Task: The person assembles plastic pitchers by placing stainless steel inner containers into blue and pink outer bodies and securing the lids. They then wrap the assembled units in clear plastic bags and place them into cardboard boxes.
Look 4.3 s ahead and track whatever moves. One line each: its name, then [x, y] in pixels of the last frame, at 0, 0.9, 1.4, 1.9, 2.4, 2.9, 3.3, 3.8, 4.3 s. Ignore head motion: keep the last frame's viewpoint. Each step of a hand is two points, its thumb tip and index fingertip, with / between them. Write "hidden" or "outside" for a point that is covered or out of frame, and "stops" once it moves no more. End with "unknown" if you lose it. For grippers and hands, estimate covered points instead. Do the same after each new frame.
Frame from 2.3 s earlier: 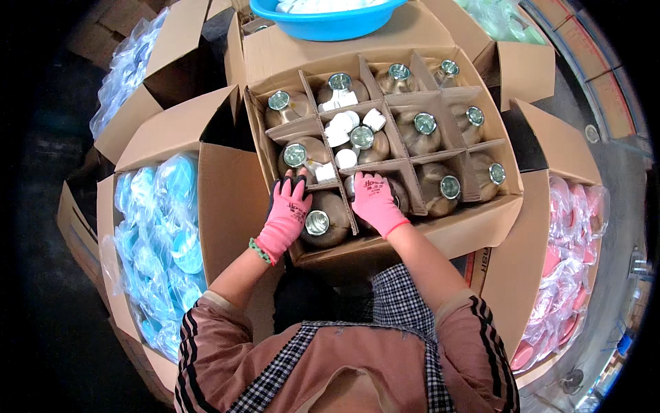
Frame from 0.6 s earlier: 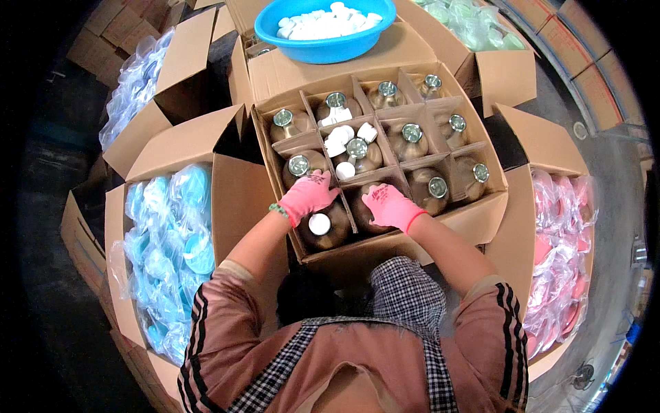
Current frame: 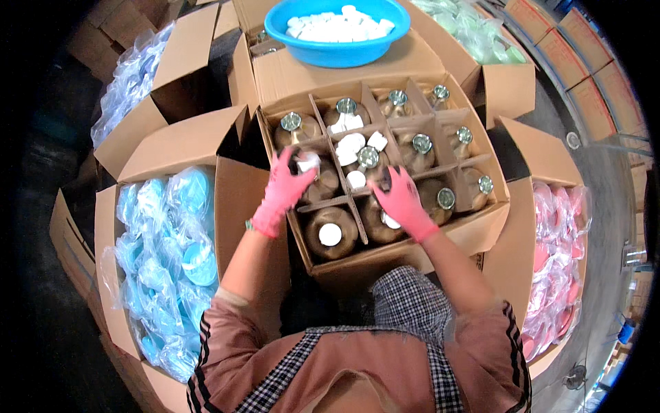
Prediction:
white stopper cap: [356, 180] [345, 185] [447, 193] [446, 196] stops
white stopper cap: hidden hidden hidden hidden [305, 114] [300, 115] [295, 117] [289, 118] [289, 118]
white stopper cap: [377, 141] [377, 141] [377, 141] [377, 141] [377, 141] [377, 141] [398, 140] [421, 139] [414, 148]
white stopper cap: hidden hidden hidden hidden hidden hidden hidden [351, 147] [339, 98]
left hand: [315, 170]/[299, 151] [317, 181]/[303, 162] [318, 180]/[304, 159] [333, 169]/[320, 139] [312, 122]/[299, 105] [294, 124]/[285, 118] [302, 124]/[285, 118] [342, 158]/[343, 135] [340, 108]/[335, 87]
right hand: [371, 183]/[388, 169] [342, 192]/[346, 181] [439, 205]/[451, 182] [424, 200]/[433, 188] [427, 197]/[439, 187] [403, 155]/[399, 139] [369, 149]/[361, 137] [417, 159]/[416, 140] [409, 159]/[410, 141]

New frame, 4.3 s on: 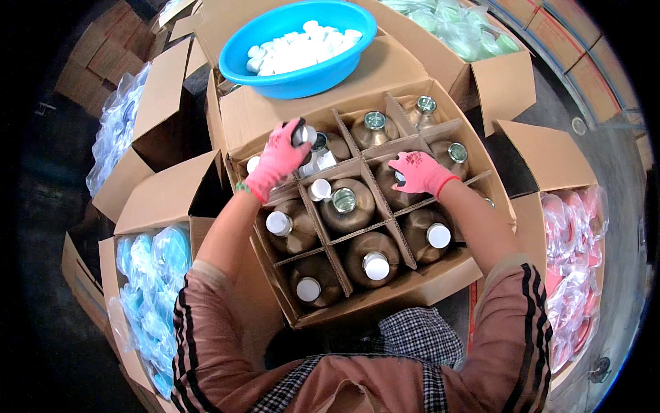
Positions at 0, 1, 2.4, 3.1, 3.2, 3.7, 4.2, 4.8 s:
white stopper cap: hidden [326, 159] [387, 114] [380, 116] [379, 116] stops
white stopper cap: hidden hidden [306, 157] hidden hidden hidden [341, 199] [341, 199]
white stopper cap: [321, 189] [321, 189] [321, 189] [321, 189] [321, 189] [321, 189] [329, 187] [344, 185]
left hand: [309, 145]/[300, 121] [314, 160]/[298, 149] [316, 162]/[301, 149] [365, 214]/[362, 200] [365, 210]/[362, 200] [369, 212]/[366, 199] [325, 188]/[328, 184] [347, 208]/[334, 173]
right hand: [396, 189]/[396, 167] [320, 163]/[343, 148] [380, 123]/[395, 107] [363, 131]/[369, 115] [362, 126]/[371, 115] [360, 128]/[378, 95] [387, 261]/[391, 235] [401, 241]/[380, 224]

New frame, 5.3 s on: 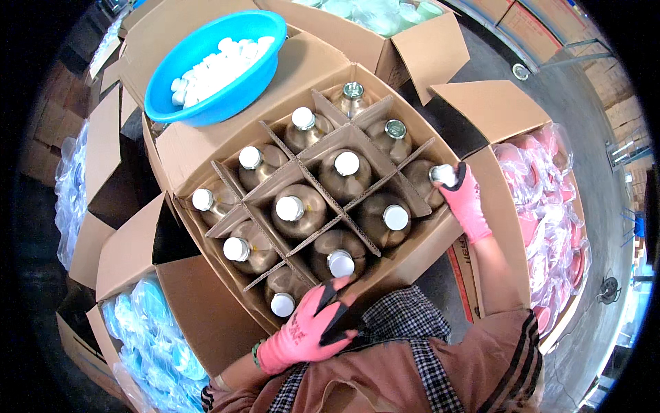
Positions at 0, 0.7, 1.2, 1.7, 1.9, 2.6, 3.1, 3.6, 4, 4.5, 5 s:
white stopper cap: hidden hidden hidden hidden hidden hidden hidden [350, 303] [404, 110] [416, 114] [394, 129]
white stopper cap: hidden hidden hidden hidden hidden hidden [175, 133] [330, 313] [315, 299] [305, 301] [307, 303]
blue basin of white caps: [216, 68] [216, 68] [211, 82] [211, 93] stops
left hand: [349, 333]/[350, 295] [301, 248]/[290, 214] [212, 117]/[192, 118] [221, 129]/[220, 116] [216, 132]/[214, 121] [219, 131]/[214, 134] [160, 136]/[176, 123] [322, 306]/[329, 291] [294, 287]/[311, 277] [291, 295]/[307, 282] [292, 295]/[310, 285]
right hand: [434, 186]/[448, 167] [423, 176]/[433, 166] [426, 171]/[438, 165] [427, 173]/[439, 166] [425, 172]/[438, 165] [426, 171]/[438, 163] [424, 172]/[440, 157] [346, 297]/[337, 292] [397, 114]/[406, 99] [407, 116]/[418, 102] [386, 139]/[390, 110]

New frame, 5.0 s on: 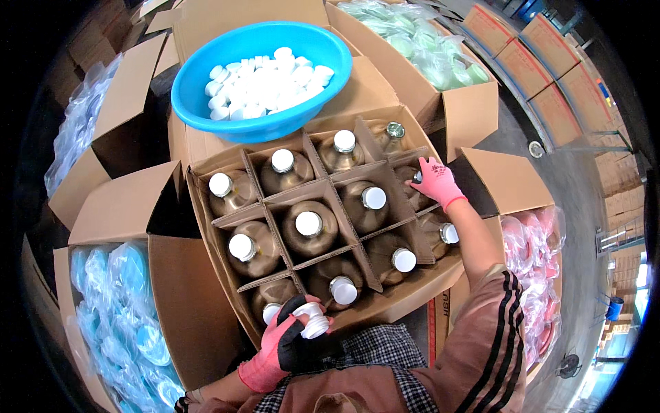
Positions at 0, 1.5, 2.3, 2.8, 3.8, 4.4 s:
white stopper cap: [312, 321] [396, 128] stops
blue basin of white caps: [261, 82] [261, 82] [261, 82] [259, 67] [222, 72] [222, 72]
left hand: [301, 310]/[315, 304] [335, 356]/[322, 309] [331, 349]/[323, 301] [347, 363]/[341, 327] [213, 398]/[196, 390] outside/[210, 407]
right hand: [410, 184]/[421, 158] [391, 133]/[403, 120] [387, 124]/[399, 119] [302, 89]/[292, 97] [481, 351]/[486, 349] [486, 345]/[505, 335]

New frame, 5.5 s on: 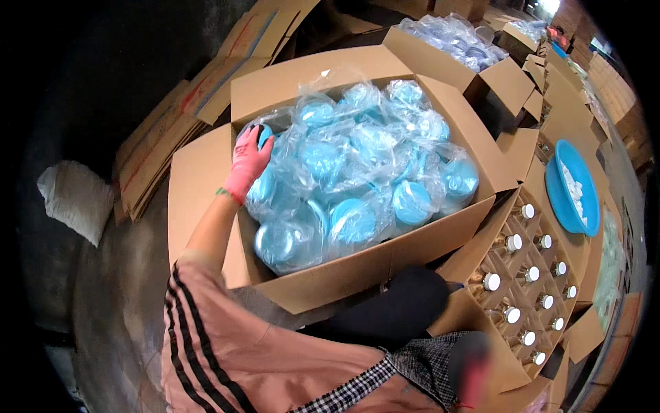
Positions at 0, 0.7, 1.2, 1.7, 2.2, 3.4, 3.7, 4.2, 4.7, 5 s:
light blue pitcher body: [258, 142] [273, 111] outside outside [484, 325] outside [473, 399] [494, 384] [493, 372] [488, 381]
clear plastic bag: [260, 138] [268, 86] hidden hidden [540, 336] outside [459, 388] [496, 383] [520, 377] [519, 356]
teal cup lid: hidden hidden hidden hidden [539, 252] outside outside outside outside hidden
round blue pitcher base: hidden hidden hidden hidden hidden hidden hidden [497, 326] [497, 326] [534, 322]
left hand: [275, 145]/[264, 133] [214, 59]/[226, 62] unknown
right hand: [472, 355]/[487, 353] [472, 344]/[489, 335] [529, 310]/[558, 277] [544, 371]/[557, 348] [501, 349]/[506, 337] outside outside outside outside/[496, 412] outside/[504, 411]

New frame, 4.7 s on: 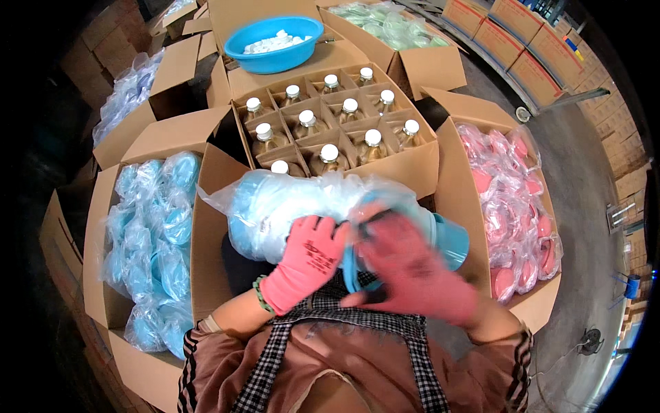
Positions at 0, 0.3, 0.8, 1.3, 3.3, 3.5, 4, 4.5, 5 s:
light blue pitcher body: [325, 215] [331, 227] [342, 224] [315, 120] [320, 231] [302, 234] [280, 230] stops
clear plastic bag: [284, 206] [274, 194] [290, 215] [211, 252] stops
teal cup lid: [450, 242] hidden hidden hidden hidden [392, 229] hidden hidden hidden
round blue pitcher base: [245, 212] [249, 170] [262, 88] [286, 12] [318, 174] [296, 182] [296, 164] [239, 121] [224, 149]
left hand: [332, 246]/[336, 232] [292, 250]/[286, 205] [280, 245]/[279, 227] [177, 243]/[176, 234] [324, 218]/[324, 188] [279, 182]/[276, 162] [307, 218]/[291, 177] [248, 167]/[228, 158] [217, 173]/[218, 165]
right hand: [367, 284]/[365, 229] [379, 263]/[362, 221] [364, 237]/[360, 211] [359, 186]/[369, 165] [366, 148]/[346, 155] [351, 162]/[334, 160] [351, 140]/[328, 126] [259, 140]/[263, 117] [315, 118]/[321, 111]

